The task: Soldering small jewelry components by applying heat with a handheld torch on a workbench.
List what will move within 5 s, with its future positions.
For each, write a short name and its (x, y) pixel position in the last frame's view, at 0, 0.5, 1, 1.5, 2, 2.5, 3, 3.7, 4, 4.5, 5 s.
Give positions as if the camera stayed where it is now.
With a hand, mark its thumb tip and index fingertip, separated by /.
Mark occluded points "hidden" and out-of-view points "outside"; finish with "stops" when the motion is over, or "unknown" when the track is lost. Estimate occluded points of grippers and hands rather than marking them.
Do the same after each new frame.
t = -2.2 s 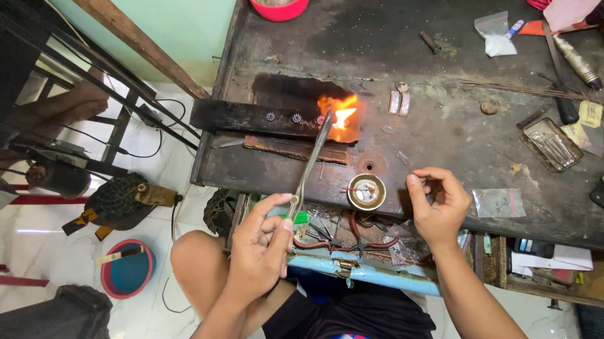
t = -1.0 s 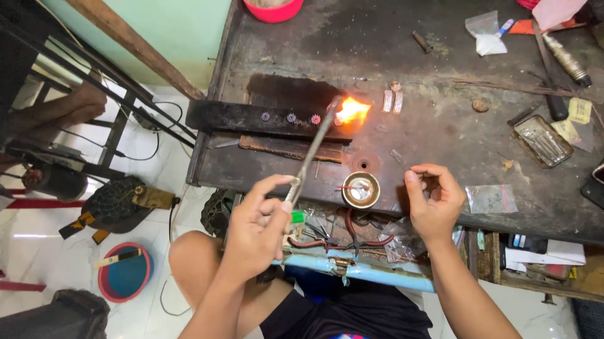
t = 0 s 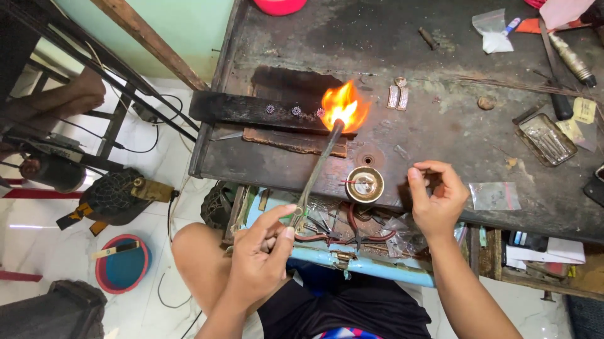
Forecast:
metal soldering torch: (311, 185) (355, 191) (301, 154) (278, 152) (304, 178) (363, 194) (334, 189) (356, 199) (324, 195) (294, 186) (263, 158)
left hand: (289, 231)/(295, 208) (322, 240)/(340, 218) (276, 192)/(286, 165) (260, 196)/(261, 167) (284, 230)/(285, 206) (336, 242)/(351, 222) (317, 241)/(322, 218) (329, 248)/(339, 229) (311, 240)/(311, 220) (283, 227)/(281, 205) (250, 199)/(246, 170)
right hand: (416, 169)/(417, 167) (417, 169)/(419, 167) (416, 165)/(419, 165) (416, 166)/(419, 166) (419, 169)/(419, 166) (429, 168)/(420, 167) stops

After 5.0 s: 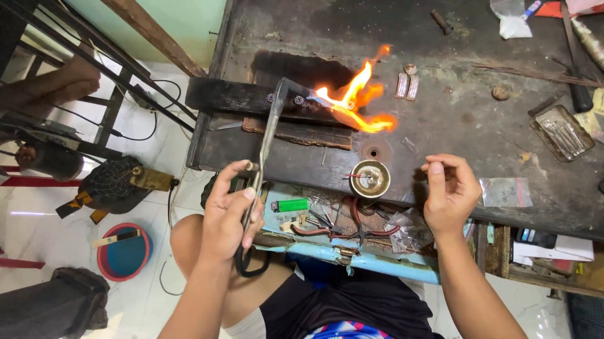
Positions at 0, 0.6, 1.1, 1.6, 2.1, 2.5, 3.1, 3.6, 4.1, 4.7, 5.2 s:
metal soldering torch: (264, 151) (262, 132) (310, 146) (363, 170) (375, 185) (370, 190) (323, 186) (268, 124) (305, 135) (304, 157) (260, 151)
left hand: (251, 193)/(247, 163) (244, 165)/(242, 133) (286, 189)/(293, 156) (332, 224)/(351, 196) (344, 239)/(363, 213) (339, 244)/(359, 218) (304, 224)/(314, 201) (243, 157)/(249, 124) (270, 170)/(284, 136) (276, 195)/(288, 169) (243, 192)/(239, 167)

